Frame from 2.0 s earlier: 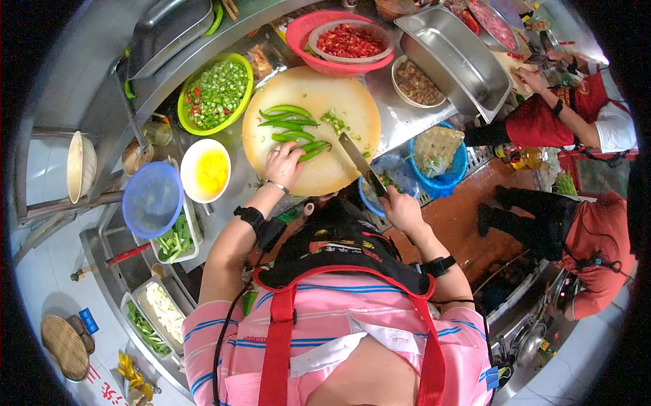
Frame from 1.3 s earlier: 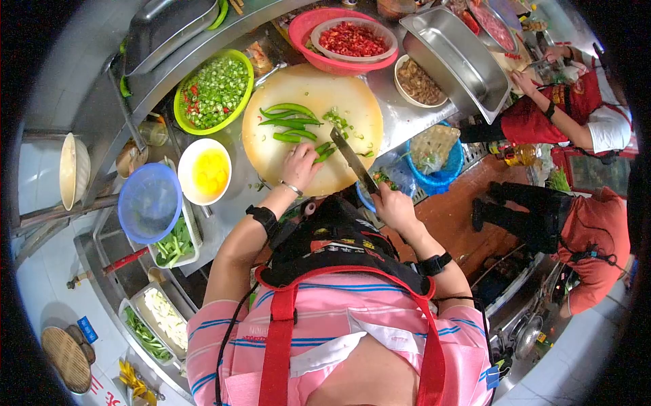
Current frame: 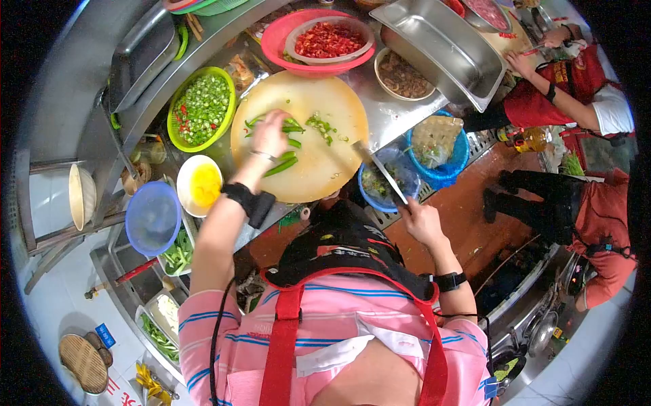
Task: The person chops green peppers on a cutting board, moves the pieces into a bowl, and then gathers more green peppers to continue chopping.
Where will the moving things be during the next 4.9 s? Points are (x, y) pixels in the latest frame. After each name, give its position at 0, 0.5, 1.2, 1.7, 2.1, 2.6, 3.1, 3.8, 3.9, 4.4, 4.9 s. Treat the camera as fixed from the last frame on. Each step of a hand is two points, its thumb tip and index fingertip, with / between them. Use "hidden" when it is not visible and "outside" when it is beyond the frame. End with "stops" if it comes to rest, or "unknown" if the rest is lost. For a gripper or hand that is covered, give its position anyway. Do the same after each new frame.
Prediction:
steel cleaver: (378, 168) (344, 175) (344, 173) (342, 171) (341, 168) (344, 169) (341, 164) (323, 170) (327, 171) (319, 168) (401, 148)
large bunch of green peppers: (285, 125) (279, 127) (289, 117) (295, 177) (287, 147) (292, 158) (298, 160) (291, 163) (288, 165) (287, 167) (272, 170)
left hand: (281, 133)/(289, 116) (266, 130)/(266, 116) (281, 132)/(278, 116) (285, 189)/(279, 178) (288, 153)/(283, 147) (293, 172)/(282, 166) (302, 172)/(298, 160) (295, 181)/(291, 168) (286, 176)/(283, 163) (283, 180)/(284, 164) (357, 185)/(366, 170)
right hand: (401, 209)/(408, 203) (375, 205)/(381, 199) (373, 206)/(379, 202) (371, 206)/(378, 200) (371, 205)/(378, 199) (371, 206)/(376, 196) (370, 203)/(376, 195) (351, 200)/(358, 194) (355, 202)/(362, 196) (345, 198)/(353, 192) (404, 192)/(412, 191)

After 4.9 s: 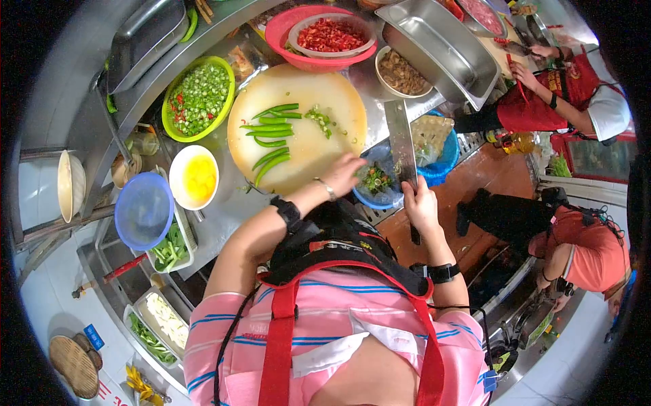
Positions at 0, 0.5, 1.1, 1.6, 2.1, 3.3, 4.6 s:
steel cleaver: (401, 142) (334, 167) (311, 169) (321, 160) (302, 155) (303, 145) (308, 132)
left hand: (355, 178)/(364, 163) (257, 183)/(252, 177) (260, 173)/(260, 170) (257, 166)/(256, 162) (264, 158)/(265, 154) (259, 145)/(264, 143) (249, 130)/(253, 126)
right hand: (403, 185)/(411, 184) (367, 191)/(374, 187) (344, 172)/(342, 168) (359, 171)/(365, 161) (338, 161)/(345, 154) (336, 150)/(341, 142) (349, 143)/(354, 135)

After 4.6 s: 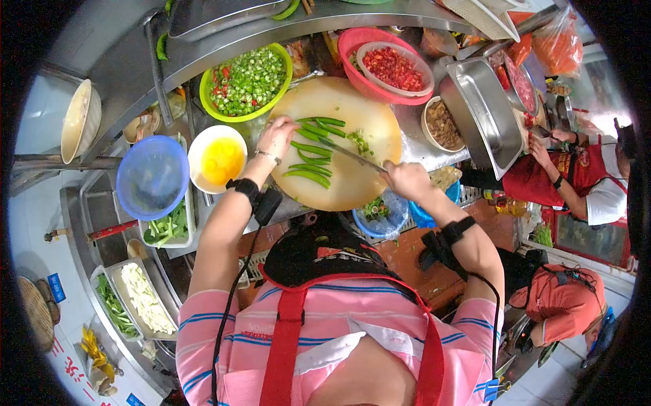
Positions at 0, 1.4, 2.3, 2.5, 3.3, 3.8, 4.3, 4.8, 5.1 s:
steel cleaver: (352, 154) (358, 169) (339, 171) (336, 163) (332, 166) (324, 161) (323, 164) (322, 169) (318, 167)
large bunch of green peppers: (310, 162) (331, 172) (329, 172) (327, 171) (323, 168) (324, 165) stops
left hand: (291, 131)/(297, 129) (329, 188)/(325, 169) (326, 185)/(320, 172) (326, 187)/(319, 171) (318, 185)/(313, 174) (316, 180)/(312, 173) (312, 179)/(309, 176) (309, 182)/(305, 179) (305, 178)/(302, 175)
right hand: (387, 177)/(393, 171) (375, 206)/(381, 203) (363, 210)/(364, 203) (355, 197)/(359, 190) (352, 200)/(361, 197) (344, 194)/(353, 192) (341, 196)/(350, 195) stops

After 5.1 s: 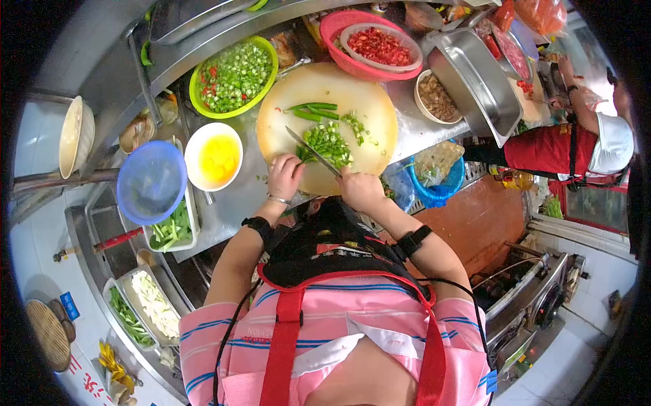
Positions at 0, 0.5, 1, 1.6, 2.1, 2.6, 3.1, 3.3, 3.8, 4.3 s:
steel cleaver: (313, 151) (306, 155) (301, 160) (307, 174) (333, 143) (339, 151) (336, 153) (333, 152) (330, 158) (341, 163)
large bunch of green peppers: (321, 147) (323, 146) (322, 147) (325, 146) (344, 131) stops
few long green peppers: (312, 112) (312, 112) (312, 112) (324, 113) (285, 104) (309, 155) stops
left hand: (302, 165)/(298, 161) (298, 168)/(295, 167) (293, 171)/(290, 169) (307, 120)/(324, 107) (283, 115)/(275, 103) (289, 157)/(289, 146) (289, 145)/(290, 140) (289, 144)/(290, 140) (289, 145)/(289, 142) (298, 155)/(302, 151)
right hand: (339, 180)/(349, 178) (333, 182)/(343, 179) (328, 184)/(339, 179) (333, 196)/(342, 192) (352, 174)/(360, 172) (361, 180)/(369, 180) (373, 174)/(378, 170) (372, 170)/(376, 166) (364, 182)/(366, 177) (381, 181)/(386, 176)

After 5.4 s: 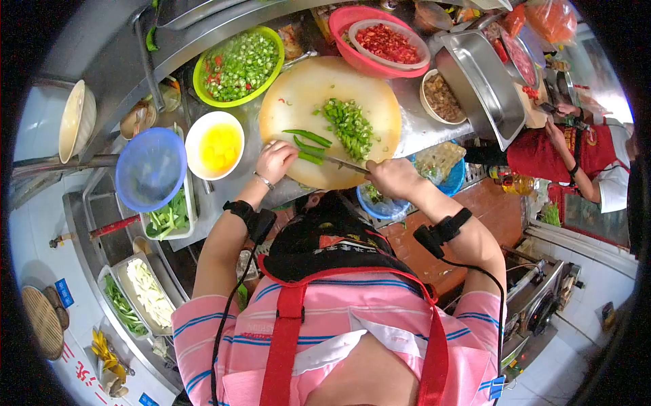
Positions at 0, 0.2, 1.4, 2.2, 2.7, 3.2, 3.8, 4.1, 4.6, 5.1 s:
steel cleaver: (337, 161) (333, 160) (340, 147) (327, 135) (326, 140) (322, 134) (316, 137) (315, 141) (308, 138) (299, 144)
few long green peppers: (308, 145) (307, 145) (323, 151) (321, 147) (317, 151) (319, 148) (317, 148) (314, 151) (311, 153) (302, 157)
left hand: (294, 155)/(294, 152) (294, 155)/(295, 152) (320, 165)/(316, 154) (318, 160)/(315, 151) (314, 166)/(311, 153) (317, 160)/(314, 153) (315, 161)/(311, 156) (313, 163)/(308, 157) (308, 164)/(306, 159) (298, 166)/(296, 164)
right hand: (375, 178)/(377, 173) (371, 179)/(377, 173) (362, 182)/(369, 178) (344, 165)/(352, 163) (348, 169)/(357, 167) (342, 166)/(351, 165) (339, 166)/(348, 165) (334, 170)/(345, 168) (331, 167)/(340, 165) (324, 173)/(334, 168)

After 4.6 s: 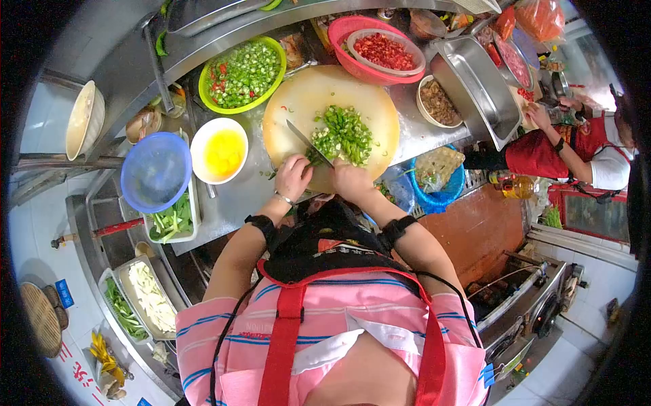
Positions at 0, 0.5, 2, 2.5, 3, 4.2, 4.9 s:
steel cleaver: (309, 143) (301, 149) (367, 156) (326, 108) (334, 83) (339, 112) (360, 138)
large bunch of green peppers: (344, 133) (344, 133) (344, 126) (311, 95) (247, 74) stops
left hand: (310, 169)/(307, 163) (300, 171)/(298, 168) (367, 148)/(351, 127) (326, 98)/(311, 80) (280, 79)/(278, 73) (332, 94)/(323, 81) (316, 98)/(323, 95)
right hand: (332, 171)/(341, 169) (325, 176)/(335, 172) (368, 183)/(365, 183) (334, 140)/(333, 142) (361, 114)/(365, 110) (341, 142)/(340, 143) (368, 172)/(370, 178)

